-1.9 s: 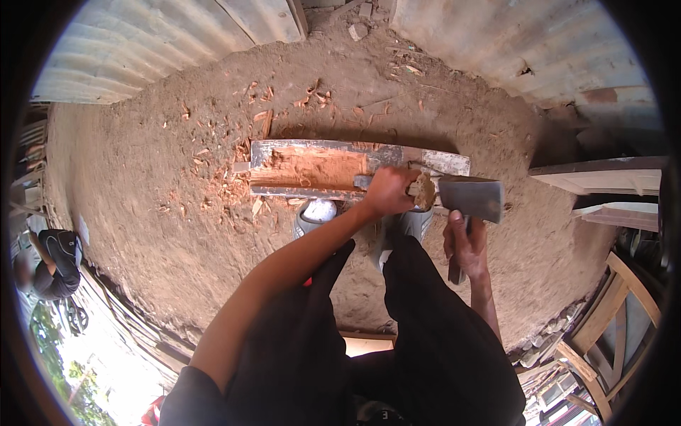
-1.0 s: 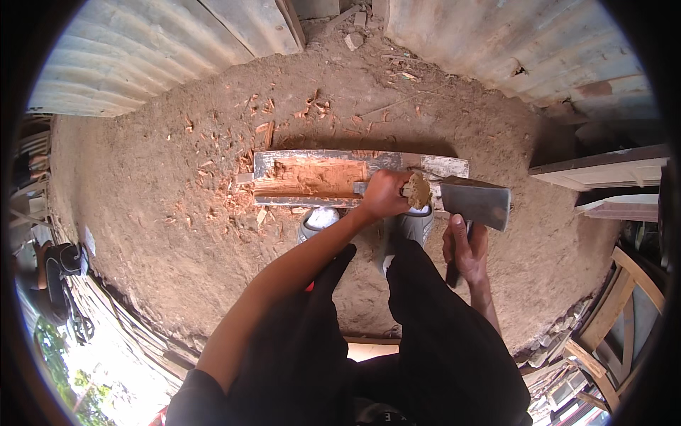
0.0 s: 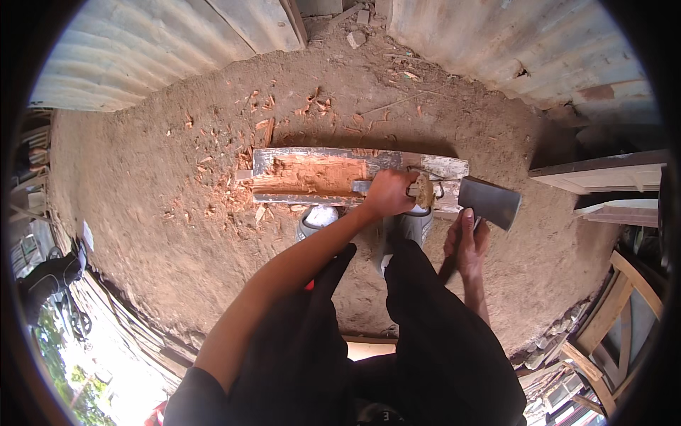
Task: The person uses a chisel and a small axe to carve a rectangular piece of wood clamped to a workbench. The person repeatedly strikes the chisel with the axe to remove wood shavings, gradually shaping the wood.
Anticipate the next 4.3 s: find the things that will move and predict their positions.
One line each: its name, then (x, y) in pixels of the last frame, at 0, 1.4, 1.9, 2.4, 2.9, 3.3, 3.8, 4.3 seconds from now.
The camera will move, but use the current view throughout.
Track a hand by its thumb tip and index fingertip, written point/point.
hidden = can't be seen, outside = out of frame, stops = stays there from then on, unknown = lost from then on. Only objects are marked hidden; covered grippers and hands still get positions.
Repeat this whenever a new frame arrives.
chisel with frayed wooden handle: (394, 190) (383, 187) (383, 188) (385, 186) (384, 188) (382, 187) (377, 184) (376, 184)
small axe: (480, 216) (460, 212) (453, 216) (471, 219) (454, 211) (453, 212) (463, 211) (448, 208)
left hand: (410, 197)/(410, 184) (404, 196)/(408, 180) (405, 198)/(407, 183) (403, 196)/(407, 179) (402, 199)/(407, 183) (398, 198)/(405, 179) stops
right hand: (460, 210)/(452, 226) (437, 209)/(435, 225) (441, 216)/(441, 220) (446, 215)/(440, 230) (444, 208)/(442, 225) (441, 209)/(439, 222) (440, 211)/(437, 224) (434, 205)/(430, 218)

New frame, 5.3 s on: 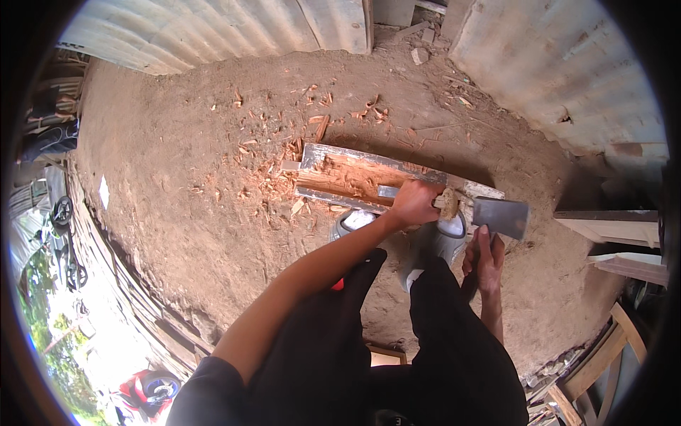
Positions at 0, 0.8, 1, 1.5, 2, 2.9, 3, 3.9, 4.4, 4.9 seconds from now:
chisel with frayed wooden handle: (418, 198) (408, 199) (404, 196) (413, 207) (414, 204) (406, 198) (406, 196) (399, 196) (407, 203) (425, 211)
small axe: (493, 231) (491, 226) (469, 222) (488, 234) (481, 234) (479, 217) (484, 218) (463, 218) (488, 225) (491, 240)
left hand: (437, 207)/(438, 197) (429, 214)/(435, 200) (422, 213)/(429, 198) (429, 224)/(438, 205) (428, 220)/(434, 206) (424, 210)/(429, 196) (424, 207)/(429, 192) (418, 208)/(420, 194) (424, 223)/(433, 205) (440, 225)/(443, 213)
right hand: (481, 225)/(474, 245) (473, 220)/(466, 242) (458, 222)/(457, 239) (481, 231)/(471, 245) (468, 233)/(461, 244) (469, 213)/(464, 235) (468, 214)/(462, 234) (458, 216)/(456, 231) (481, 222)/(473, 239) (489, 237)/(475, 252)

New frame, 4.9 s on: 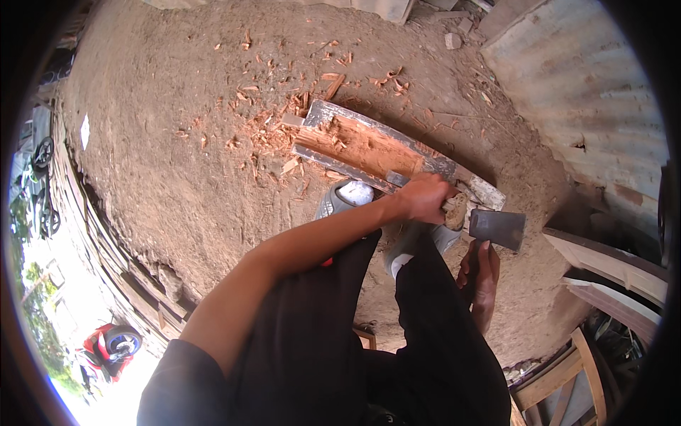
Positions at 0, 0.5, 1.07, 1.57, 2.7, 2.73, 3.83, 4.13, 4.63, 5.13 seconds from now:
chisel with frayed wooden handle: (427, 196) (424, 188) (422, 185) (423, 183) (411, 181) (412, 181) (400, 177) (429, 188) (427, 190) (421, 183)
small axe: (491, 241) (502, 239) (486, 236) (482, 229) (484, 215) (490, 214) (494, 224) (491, 238) stops
left hand: (440, 214)/(445, 202) (442, 205)/(443, 195) (439, 203)/(445, 190) (433, 195)/(444, 183) (429, 195)/(434, 185) (430, 195)/(434, 186) (422, 194)/(428, 179) (446, 207)/(454, 192) (442, 206)/(446, 194) (440, 197)/(441, 187)
right hand: (490, 237)/(471, 249) (504, 235)/(482, 244) (483, 234)/(468, 244) (476, 224)/(465, 236) (477, 208)/(466, 226) (480, 208)/(469, 225) (491, 217)/(475, 232) (490, 235)/(473, 248) (503, 232)/(480, 244) (490, 229)/(472, 241)

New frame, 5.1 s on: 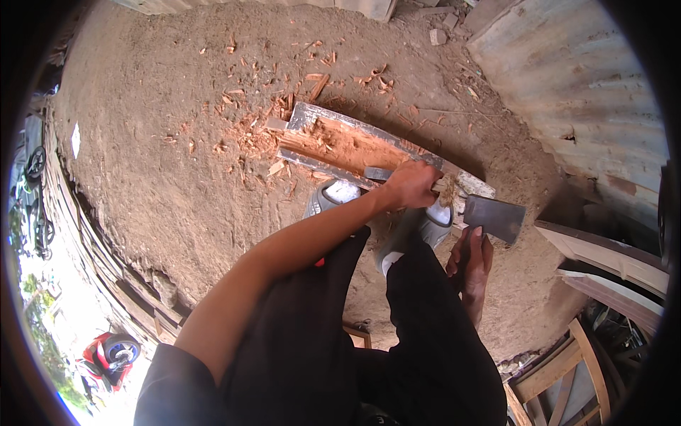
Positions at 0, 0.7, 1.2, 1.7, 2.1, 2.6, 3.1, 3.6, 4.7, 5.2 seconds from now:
chisel with frayed wooden handle: (410, 181) (404, 179) (406, 180) (403, 180) (402, 180) (402, 190) (401, 182) (401, 177) stops
small axe: (485, 231) (473, 213) (471, 215) (484, 216) (482, 217) (482, 223) (469, 217) (479, 216) (471, 202) (477, 211)
left hand: (429, 194)/(430, 185) (423, 191)/(425, 182) (422, 193)/(425, 184) (421, 194)/(425, 184) (420, 194)/(425, 183) (415, 208)/(430, 194) (419, 200)/(427, 188) (416, 190)/(425, 177) stops
right hand: (480, 225)/(463, 237) (469, 211)/(456, 227) (468, 210)/(455, 225) (476, 208)/(466, 227) (473, 210)/(458, 225) (478, 219)/(461, 232) (462, 214)/(455, 233) (463, 209)/(453, 225) (464, 197)/(455, 215) (471, 204)/(459, 222)

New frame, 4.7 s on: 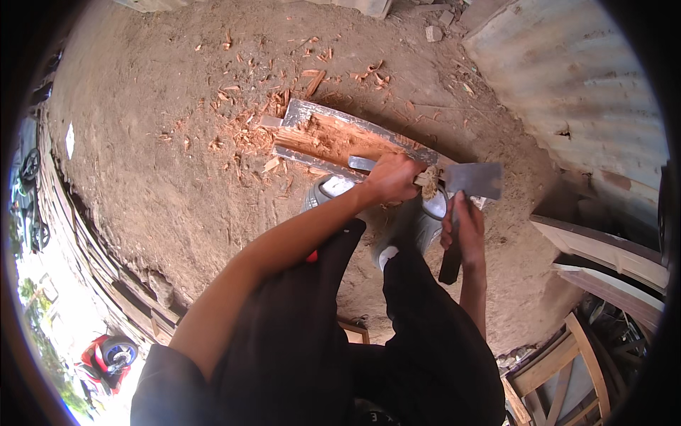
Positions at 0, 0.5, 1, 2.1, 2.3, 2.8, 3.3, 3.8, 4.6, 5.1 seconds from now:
chisel with frayed wooden handle: (394, 171) (395, 171) (390, 172) (390, 178) (413, 185) (344, 153) (278, 134) (239, 122) (276, 125) (420, 185)
small axe: (468, 197) (474, 206) (483, 220) (484, 226) (500, 236) (448, 232) (459, 238) (460, 239) (469, 240) (477, 240)
left hand: (412, 186)/(417, 174) (414, 184)/(422, 174) (410, 185)/(415, 174) (409, 199)/(418, 181) (425, 204)/(436, 185) (359, 149)/(360, 142) (279, 122)/(287, 129) (245, 114)/(247, 123) (296, 108)/(295, 117) (425, 207)/(439, 193)
right hand: (462, 192)/(452, 209) (468, 199)/(457, 217) (479, 211)/(461, 224) (463, 233)/(465, 224) (472, 239)/(481, 221) (435, 247)/(432, 235) (445, 253)/(441, 242) (446, 258)/(442, 245) (458, 253)/(451, 247) (465, 247)/(456, 245)

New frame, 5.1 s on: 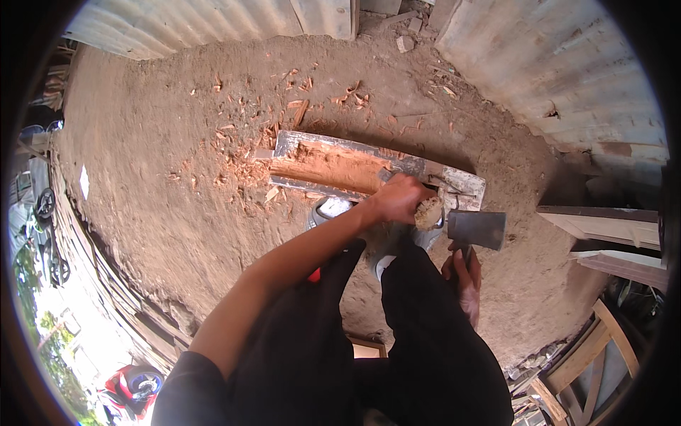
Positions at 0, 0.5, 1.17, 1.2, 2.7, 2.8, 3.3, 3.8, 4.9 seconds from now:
chisel with frayed wooden handle: (410, 195) (410, 176) (414, 182) (414, 182) (411, 179) (411, 179) (413, 165) (412, 176) (408, 174)
small axe: (471, 239) (493, 242) (488, 228) (483, 228) (487, 221) (474, 218) (472, 222) (473, 218) (473, 210)
left hand: (418, 215)/(430, 199) (425, 186)/(432, 170) (425, 198)/(439, 179) (427, 198)/(438, 180) (426, 192)/(432, 179) (427, 191)/(432, 178) (432, 175)/(432, 160) (428, 193)/(431, 179) (425, 192)/(432, 175)
right hand: (459, 248)/(452, 247) (471, 247)/(468, 241) (458, 229)/(457, 227) (456, 229)/(455, 227) (464, 222)/(462, 223) (452, 225)/(454, 226) (454, 229)/(452, 229) (458, 224)/(454, 223) (452, 217)/(452, 221)

